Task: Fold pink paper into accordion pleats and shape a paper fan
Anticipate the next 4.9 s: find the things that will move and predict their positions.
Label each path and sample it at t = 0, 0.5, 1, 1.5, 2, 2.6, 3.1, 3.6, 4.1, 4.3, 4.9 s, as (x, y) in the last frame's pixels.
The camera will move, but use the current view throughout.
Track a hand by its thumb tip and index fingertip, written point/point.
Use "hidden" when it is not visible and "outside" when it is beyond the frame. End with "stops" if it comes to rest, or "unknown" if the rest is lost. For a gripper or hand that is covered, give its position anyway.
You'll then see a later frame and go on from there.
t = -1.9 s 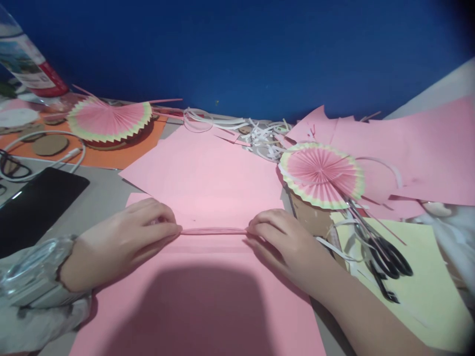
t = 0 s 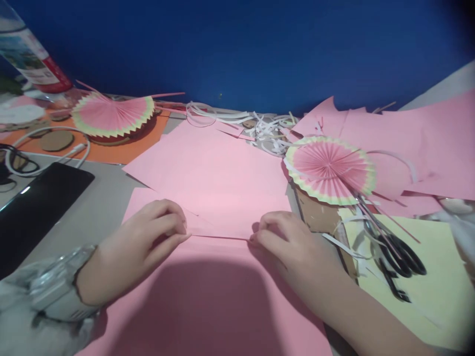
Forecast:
pleated pink paper with yellow-green ends: (217, 231) (215, 233) (215, 240) (219, 235) (216, 244) (215, 242) (216, 240) (217, 238) (214, 249) stops
left hand: (180, 236)/(181, 239) (186, 228)/(182, 223) (191, 238)/(189, 234) (184, 237)/(193, 233) (185, 242)/(196, 247) (192, 248)/(189, 257) (188, 239)/(183, 248) (186, 236)/(205, 241) (198, 249)/(201, 254) (198, 246)/(199, 257) (199, 244)/(192, 251)
right hand: (264, 242)/(258, 247) (257, 234)/(261, 240) (255, 243)/(256, 241) (276, 239)/(265, 239) (254, 251)/(245, 253) (242, 249)/(242, 253) (250, 235)/(252, 246) (251, 248)/(237, 243) (245, 252)/(240, 249) (243, 250)/(239, 254) (242, 243)/(242, 253)

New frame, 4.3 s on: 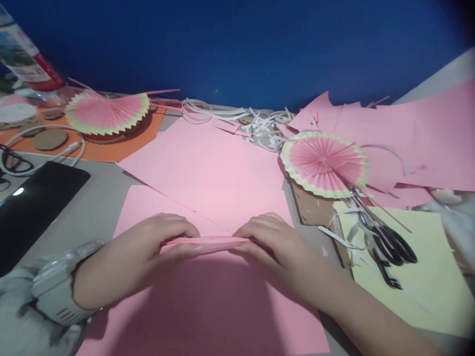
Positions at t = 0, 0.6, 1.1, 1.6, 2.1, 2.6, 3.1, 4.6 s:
pleated pink paper with yellow-green ends: (212, 244) (212, 242) (214, 245) (215, 248) (215, 248) (216, 252) (218, 252) (213, 233)
left hand: (197, 241)/(198, 252) (197, 239)/(191, 246) (203, 245)/(209, 249) (202, 249)/(204, 255) (197, 246)/(198, 261) (195, 253)/(195, 269) (199, 256)/(203, 269) (179, 233)/(179, 237)
right hand: (240, 244)/(237, 248) (240, 238)/(240, 247) (233, 241)/(233, 250) (239, 248)/(226, 250) (241, 247)/(239, 256) (237, 250)/(234, 258) (250, 248)/(244, 256) (251, 230)/(254, 235)

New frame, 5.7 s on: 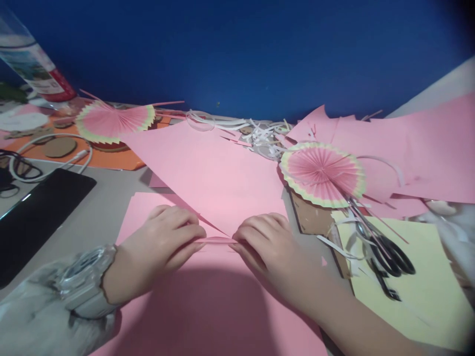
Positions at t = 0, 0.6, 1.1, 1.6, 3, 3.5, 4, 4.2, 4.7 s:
pleated pink paper with yellow-green ends: (215, 240) (213, 251) (205, 247) (200, 244) (201, 238) (201, 248) (202, 250) stops
left hand: (199, 242)/(202, 242) (192, 249)/(197, 254) (161, 246)/(173, 250) (153, 249)/(162, 237) (133, 248)/(164, 248) (122, 280)/(161, 260) (137, 286)/(162, 262) (148, 298)/(162, 256) (150, 302)/(163, 257)
right hand: (235, 244)/(238, 247) (233, 255)/(234, 257) (245, 251)/(241, 253) (246, 249)/(244, 252) (259, 245)/(246, 245) (262, 265)/(246, 259) (254, 275)/(243, 255) (255, 284)/(245, 252) (240, 257)/(242, 259)

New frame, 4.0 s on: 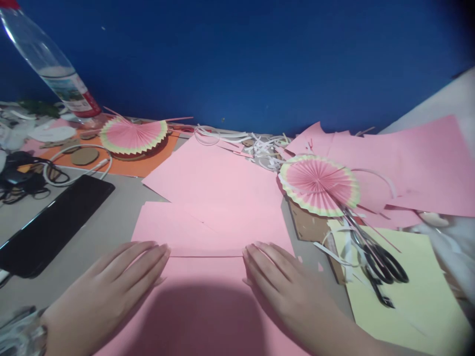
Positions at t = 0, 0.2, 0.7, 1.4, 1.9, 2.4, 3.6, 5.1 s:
pleated pink paper with yellow-green ends: (206, 251) (207, 252) (205, 253) (196, 270) (222, 243) (227, 246) (220, 211) (218, 203)
left hand: (148, 281)/(170, 261) (157, 294)/(171, 255) (158, 298)/(172, 256) (183, 311)/(191, 231) (207, 245)/(213, 248) (224, 253)/(218, 253) (192, 204)/(188, 210) (183, 191)/(181, 205)
right hand: (254, 277)/(244, 258) (255, 285)/(246, 255) (241, 259)/(243, 261) (234, 263)/(226, 258) (235, 246)/(226, 230) (239, 248)/(235, 250) (255, 224)/(253, 226) (261, 212)/(255, 215)

